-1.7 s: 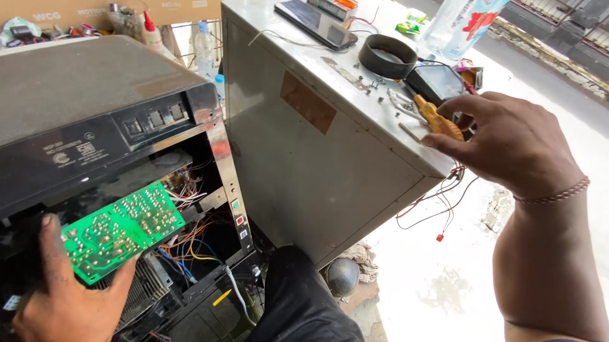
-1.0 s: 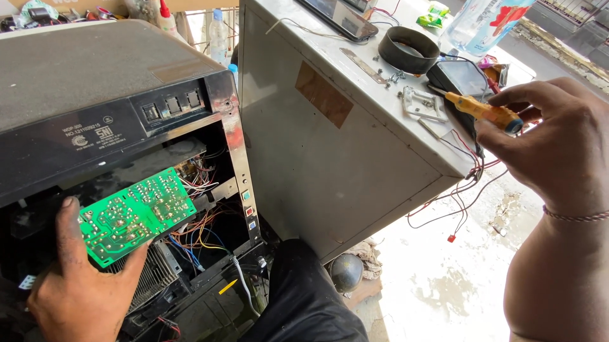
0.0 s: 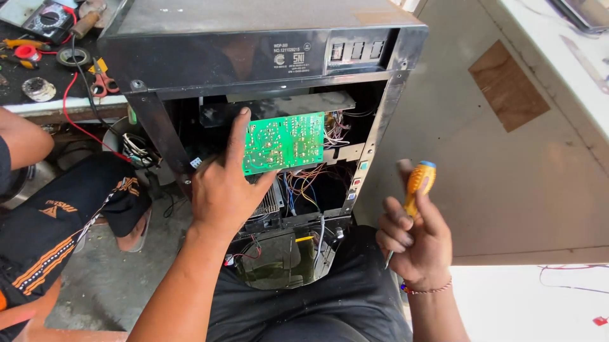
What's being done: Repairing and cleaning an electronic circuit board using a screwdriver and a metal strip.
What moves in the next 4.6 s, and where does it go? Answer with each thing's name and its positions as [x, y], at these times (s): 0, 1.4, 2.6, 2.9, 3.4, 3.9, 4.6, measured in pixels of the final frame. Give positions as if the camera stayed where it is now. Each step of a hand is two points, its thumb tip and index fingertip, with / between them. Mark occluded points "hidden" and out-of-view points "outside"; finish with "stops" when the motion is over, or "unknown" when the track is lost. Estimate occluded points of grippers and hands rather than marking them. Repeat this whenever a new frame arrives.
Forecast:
yellow-handled screwdriver: [414, 195] [321, 200] [320, 197] [337, 184] [341, 169] [343, 167] [350, 157]
right hand: [424, 191]/[408, 168] [284, 174]/[284, 164] [284, 168]/[285, 157] [292, 161]/[294, 152] [290, 153]/[293, 149] [289, 153]/[292, 149] [291, 149]/[291, 140]

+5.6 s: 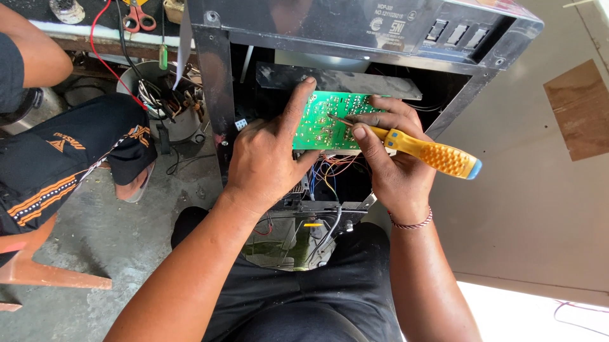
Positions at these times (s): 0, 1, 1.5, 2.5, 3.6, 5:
green circuit board: [339, 121] [342, 120] [342, 120] [342, 123] [326, 124] [333, 123]
yellow-handled screwdriver: [420, 149] [414, 154] [415, 157] [408, 260] outside outside
right hand: [358, 129]/[361, 121] [352, 135]/[356, 123] [353, 139]/[355, 128] [379, 272]/[380, 257] outside outside

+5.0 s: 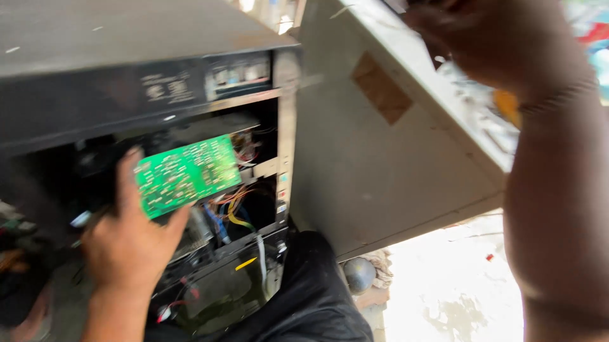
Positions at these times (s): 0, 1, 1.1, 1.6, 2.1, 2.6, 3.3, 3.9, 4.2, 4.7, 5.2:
green circuit board: [187, 176] [193, 172] [192, 170] [192, 175] [198, 182] [206, 207] [202, 204] [202, 195] [202, 196] [204, 194] [207, 190]
flat metal strip: hidden [258, 169] [254, 166] [255, 167] [298, 169] [337, 211] [360, 217] [341, 211] [335, 198] [310, 178] [272, 171]
left hand: [186, 206]/[134, 154] [189, 202]/[134, 152] [190, 202]/[132, 151] [192, 204]/[126, 158] [199, 215]/[141, 176] [223, 235]/[153, 196] [223, 238]/[147, 194] [221, 228]/[143, 178] [221, 225]/[153, 182] [223, 220]/[156, 182] [220, 218]/[158, 177]
right hand: [415, 21]/[430, 47] [243, 174]/[243, 175] [242, 173]/[246, 167] [240, 170]/[246, 168] [291, 178]/[289, 166] [337, 215]/[325, 203] [357, 221]/[346, 208] [337, 219]/[330, 203] [330, 205]/[325, 190] [292, 184]/[295, 167] [256, 173]/[256, 163]

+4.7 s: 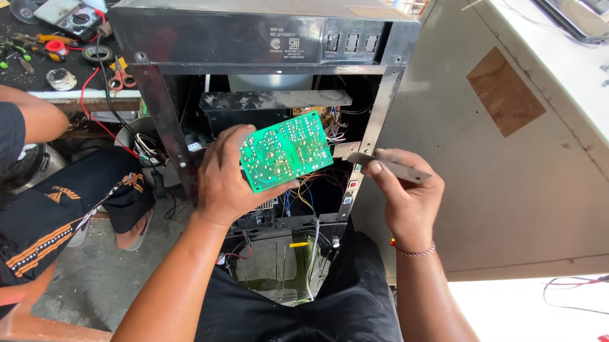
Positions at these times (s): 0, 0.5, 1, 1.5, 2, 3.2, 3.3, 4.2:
flat metal strip: [389, 167] [352, 149] [346, 146] [343, 148] [340, 149] [330, 157] stops
right hand: [369, 166]/[376, 151] [337, 145]/[339, 136] [333, 143]/[339, 136] [330, 147]/[337, 142] [325, 145]/[333, 143] [322, 156]/[327, 150] [321, 157]/[327, 151] [327, 155]/[329, 151]

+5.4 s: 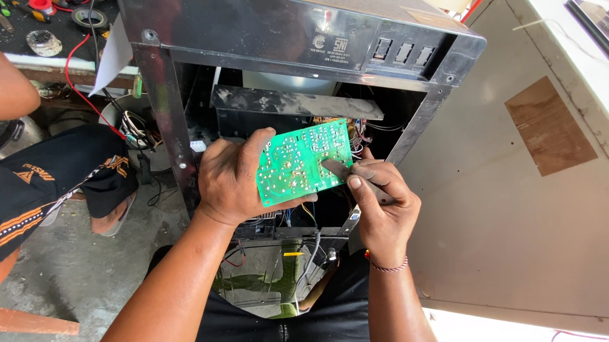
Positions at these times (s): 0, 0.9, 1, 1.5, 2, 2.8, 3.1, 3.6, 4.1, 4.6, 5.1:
flat metal strip: [358, 181] [357, 179] [359, 181] [358, 181] [358, 183] [370, 166] [357, 167] stops
right hand: [352, 178]/[356, 174] [352, 177]/[355, 172] [353, 178]/[355, 173] [352, 178]/[354, 174] [353, 180]/[356, 173] [356, 168]/[353, 163] [345, 161]/[342, 156] [341, 164]/[338, 164] stops

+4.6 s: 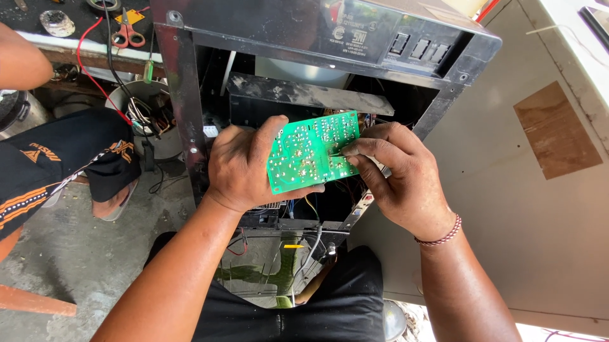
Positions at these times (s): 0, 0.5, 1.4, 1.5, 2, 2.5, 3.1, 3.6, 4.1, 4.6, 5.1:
flat metal strip: [366, 161] [366, 162] [367, 159] [367, 159] [373, 165] [350, 167] [347, 165] stops
right hand: [352, 153]/[349, 151] [352, 154]/[348, 154] [353, 156]/[349, 153] [354, 158]/[349, 152] [356, 162]/[350, 153] [348, 178]/[356, 164] [344, 175]/[348, 163] [343, 175]/[344, 164] stops

